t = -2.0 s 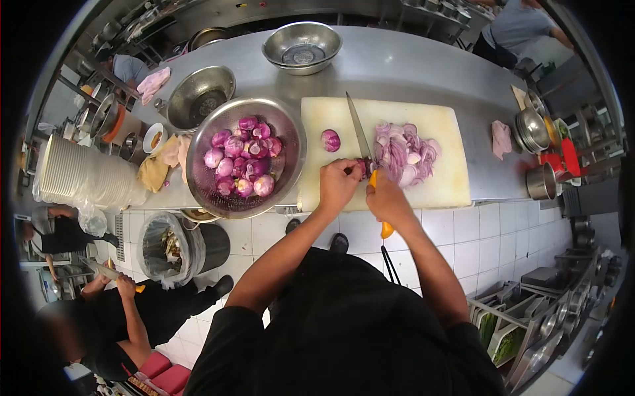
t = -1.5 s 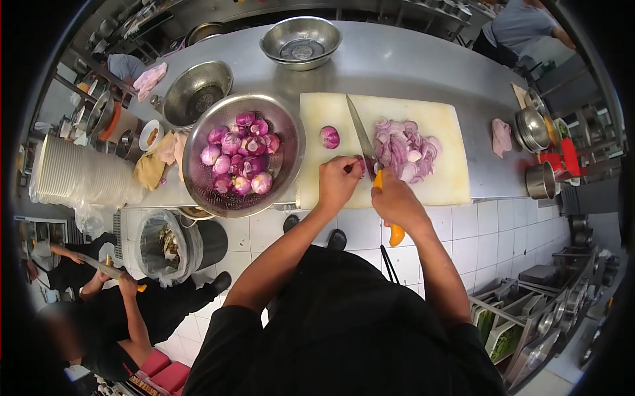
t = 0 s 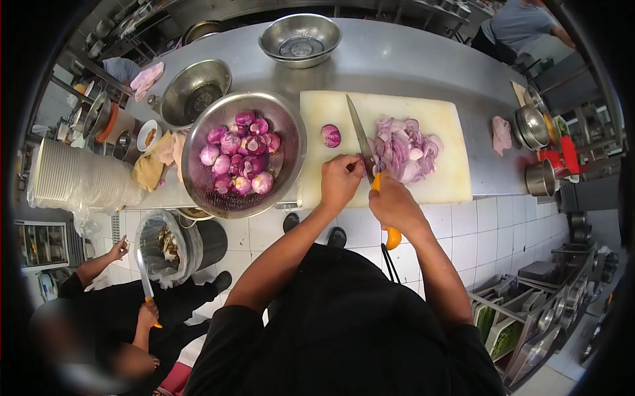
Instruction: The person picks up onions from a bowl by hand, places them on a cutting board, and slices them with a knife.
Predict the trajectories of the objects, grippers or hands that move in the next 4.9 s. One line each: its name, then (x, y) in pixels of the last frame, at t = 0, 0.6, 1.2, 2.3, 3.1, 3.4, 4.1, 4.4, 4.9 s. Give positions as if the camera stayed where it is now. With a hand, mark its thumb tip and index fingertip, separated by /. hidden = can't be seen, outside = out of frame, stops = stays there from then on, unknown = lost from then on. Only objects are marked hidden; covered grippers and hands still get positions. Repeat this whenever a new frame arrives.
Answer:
knife with orange handle: (369, 162) (371, 166) (363, 157) (379, 167) (366, 161) (359, 149) (357, 149) (369, 164) (358, 147)
red onion half: (330, 136) (330, 136) (330, 136) (347, 156) stops
left hand: (360, 161)/(359, 159) (359, 162)/(359, 160) (360, 162)/(360, 161) (350, 162)/(350, 146) (352, 161)/(348, 148) (351, 161)/(349, 148) (350, 157)/(348, 148) stops
right hand: (376, 191)/(380, 187) (378, 192)/(383, 187) (365, 188)/(374, 179) (382, 188)/(388, 182) (369, 183)/(377, 180) (360, 173)/(367, 167) (357, 173)/(365, 167) (373, 186)/(379, 182) (359, 172)/(365, 167)

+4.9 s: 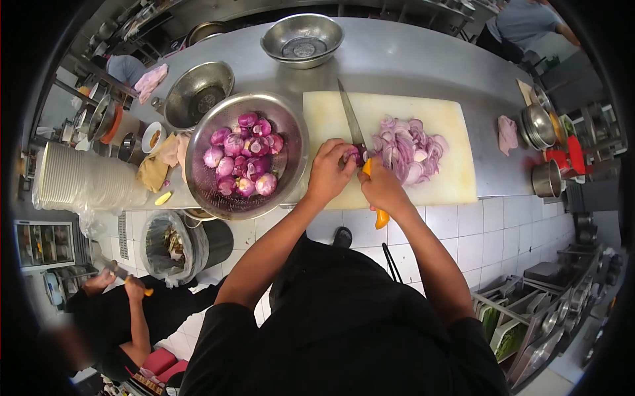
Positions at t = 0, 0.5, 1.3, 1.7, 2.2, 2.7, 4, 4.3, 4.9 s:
knife with orange handle: (361, 148) (365, 162) (358, 152) (368, 164) (360, 153) (365, 168) (367, 171) (363, 165) (364, 166)
right hand: (362, 173)/(368, 168) (366, 186)/(375, 180) (358, 175)/(367, 171) (370, 185)/(380, 182) (362, 180)/(370, 172) (369, 191)/(377, 188) (373, 195)/(382, 185) (366, 193)/(375, 184) (368, 193)/(376, 186)

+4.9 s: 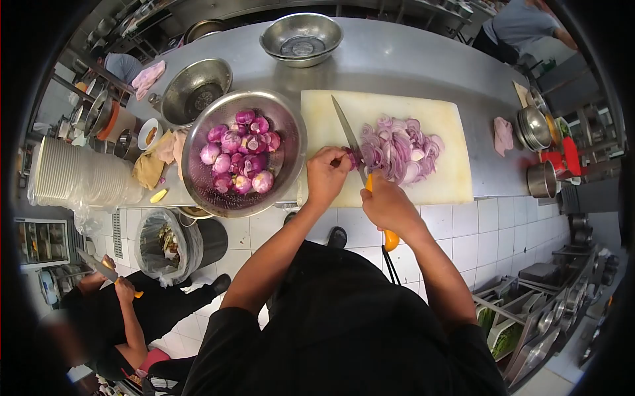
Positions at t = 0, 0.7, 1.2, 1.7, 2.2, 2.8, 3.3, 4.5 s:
right hand: (366, 191)/(374, 184) (362, 186)/(370, 180) (367, 193)/(375, 182) (359, 178)/(365, 172) (360, 186)/(368, 179) (366, 191)/(375, 184) (362, 183)/(368, 175) (368, 191)/(375, 184)

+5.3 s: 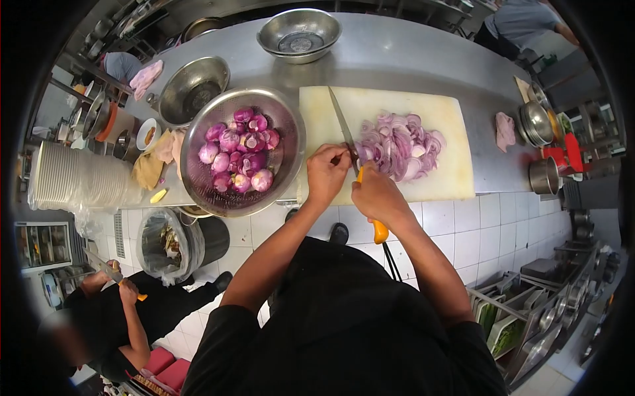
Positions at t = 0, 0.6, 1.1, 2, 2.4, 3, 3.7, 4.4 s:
knife with orange handle: (355, 158) (373, 145) (368, 162) stops
scrap of purple onion skin: hidden hidden hidden (249, 162) (246, 168) (222, 176) (182, 158) hidden
left hand: (346, 153)/(346, 153) (355, 159)/(355, 153) (263, 163)/(251, 143) (254, 177)/(255, 155) (247, 174)/(251, 168) (222, 168)/(222, 165) (166, 154)/(167, 149) (140, 194)/(138, 190)
right hand: (358, 182)/(367, 174) (373, 171)/(381, 165) (372, 187)/(379, 181) (373, 189)/(382, 175) stops

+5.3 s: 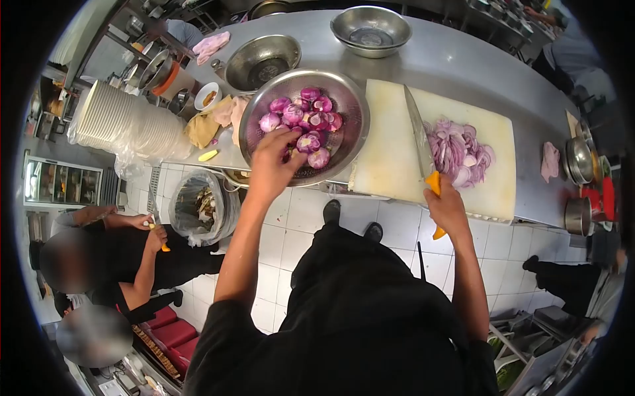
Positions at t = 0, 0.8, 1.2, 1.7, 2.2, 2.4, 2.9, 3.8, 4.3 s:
knife with orange handle: (427, 162) (427, 163) (426, 157) (417, 156) (410, 147) (411, 145) (443, 153) (423, 174) (436, 167)
peeled red onion: (290, 147) (407, 144) (408, 145) (406, 145) (404, 144) (405, 149) (420, 145) (405, 148) (407, 146)
left hand: (302, 156)/(297, 132) (403, 157)/(406, 132) (403, 151)/(402, 135) (402, 151)/(401, 138) (403, 154)/(401, 137) (405, 161)/(404, 140) (412, 142)/(424, 122) (398, 167)/(402, 152) (410, 174)/(419, 160)
right hand: (428, 191)/(435, 179) (429, 192)/(436, 182) (426, 188)/(437, 176) (418, 186)/(427, 177) (411, 177)/(419, 169) (412, 177)/(420, 168) (440, 183)/(447, 177) (421, 205)/(428, 201) (436, 192)/(444, 185)

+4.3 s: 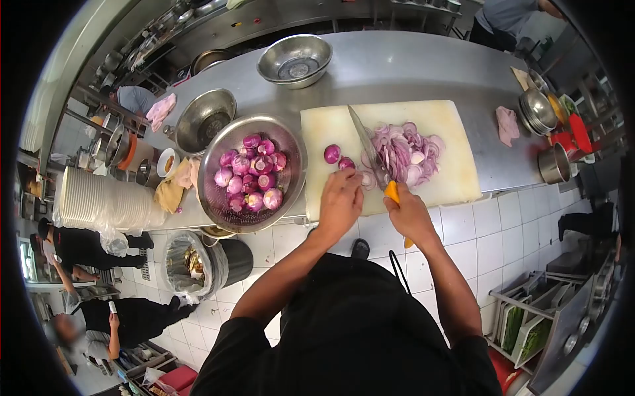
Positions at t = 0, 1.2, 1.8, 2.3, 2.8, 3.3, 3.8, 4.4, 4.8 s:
knife with orange handle: (382, 175) (381, 176) (360, 160) (359, 164) (356, 159) (359, 166) (369, 159) (369, 156) (366, 168)
peeled red onion: (346, 165) (348, 167) (348, 165) (347, 165) (349, 164) (347, 165) (352, 163) (357, 174) (350, 175)
left hand: (357, 190)/(361, 175) (349, 173)/(347, 162) (349, 170)/(347, 162) (347, 169)/(346, 163) (347, 165)/(346, 159) (346, 169)/(346, 164) (349, 169)/(349, 160) (359, 179)/(352, 176) (350, 176)/(349, 178)
right hand: (388, 199)/(396, 190) (387, 199)/(395, 185) (364, 184)/(372, 175) (366, 186)/(374, 180) (362, 183)/(370, 174) (364, 188)/(372, 179) (376, 186)/(383, 175) (374, 176)/(381, 171) (374, 190)/(381, 181)

